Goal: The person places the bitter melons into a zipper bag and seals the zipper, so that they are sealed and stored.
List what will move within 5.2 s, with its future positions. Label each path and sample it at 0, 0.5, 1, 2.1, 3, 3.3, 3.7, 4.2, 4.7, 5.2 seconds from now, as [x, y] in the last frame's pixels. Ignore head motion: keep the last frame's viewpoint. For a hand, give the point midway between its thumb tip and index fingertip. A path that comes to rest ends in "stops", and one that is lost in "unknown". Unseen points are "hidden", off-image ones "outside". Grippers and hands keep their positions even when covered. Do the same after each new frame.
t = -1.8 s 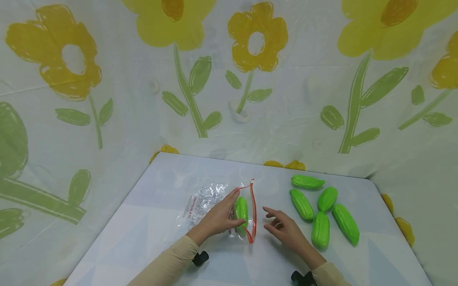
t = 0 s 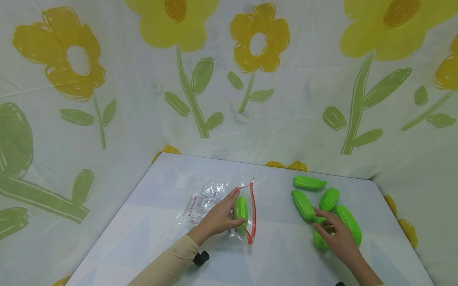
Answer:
green bitter melon: [321, 233] [321, 233] [321, 231] [297, 241] [282, 220] [281, 218] [281, 218] [280, 217] [271, 216] [263, 217]
right hand: [313, 217] [319, 222] [319, 228] [292, 241] [280, 221] [279, 219] [279, 219] [278, 218] [271, 220] [264, 222]

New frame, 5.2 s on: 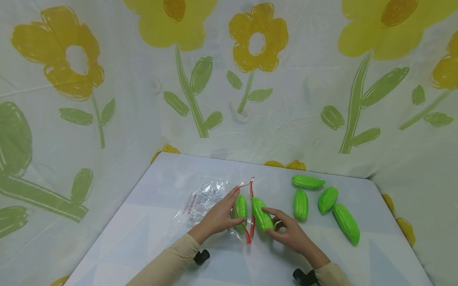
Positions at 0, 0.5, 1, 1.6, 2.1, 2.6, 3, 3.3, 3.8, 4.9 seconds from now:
green bitter melon: [262, 215] [256, 214] [252, 214] [249, 213] stops
right hand: [263, 221] [256, 217] [253, 216] [249, 216] [248, 218] [248, 219] [250, 218] [256, 220] [268, 219] [295, 213]

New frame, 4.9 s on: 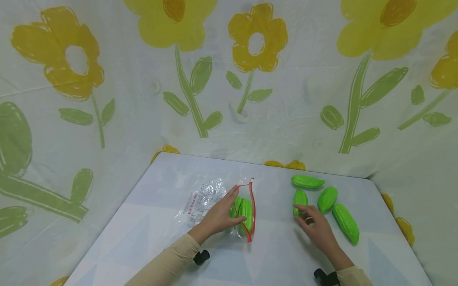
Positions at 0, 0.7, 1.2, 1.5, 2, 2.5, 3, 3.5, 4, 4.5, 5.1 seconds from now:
green bitter melon: [301, 203] [301, 203] [299, 206] [295, 211] [287, 220] [286, 220] [285, 219] [282, 217] [274, 218] [267, 220] [262, 220]
right hand: [294, 213] [302, 206] [299, 206] [294, 213] [287, 221] [285, 221] [284, 219] [281, 218] [275, 221] [269, 224] [262, 222]

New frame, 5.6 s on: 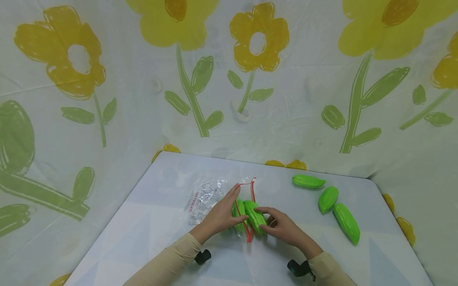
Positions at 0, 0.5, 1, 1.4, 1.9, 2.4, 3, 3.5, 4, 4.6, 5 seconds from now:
green bitter melon: [255, 218] [253, 209] [251, 209] [249, 210] [247, 210] stops
right hand: [255, 220] [254, 213] [253, 212] [251, 212] [248, 214] [248, 215] [257, 217] [273, 218] [294, 218] [321, 217] [338, 215]

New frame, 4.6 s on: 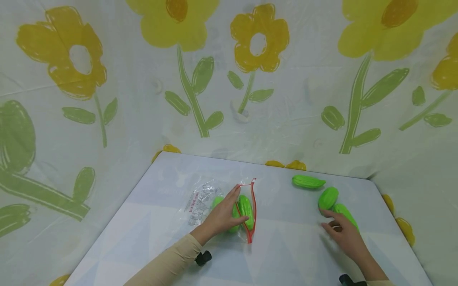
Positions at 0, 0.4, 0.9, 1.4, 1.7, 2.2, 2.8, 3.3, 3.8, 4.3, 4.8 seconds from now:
green bitter melon: [346, 219] [346, 219] [346, 219] [346, 224] [337, 228] [313, 229] [292, 223] [290, 223] [289, 222] [284, 220] [275, 219]
right hand: [321, 217] [338, 216] [345, 218] [345, 221] [336, 224] [312, 226] [291, 222] [289, 221] [289, 221] [284, 220] [276, 220]

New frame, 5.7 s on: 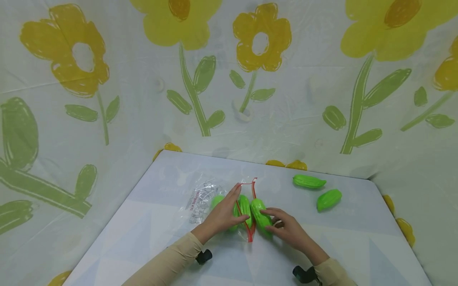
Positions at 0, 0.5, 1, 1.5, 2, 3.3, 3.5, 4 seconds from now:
green bitter melon: [261, 218] [256, 219] [254, 209] [251, 210] [248, 210] stops
right hand: [261, 221] [257, 221] [255, 210] [251, 211] [248, 212] [259, 215] [266, 216] [289, 215]

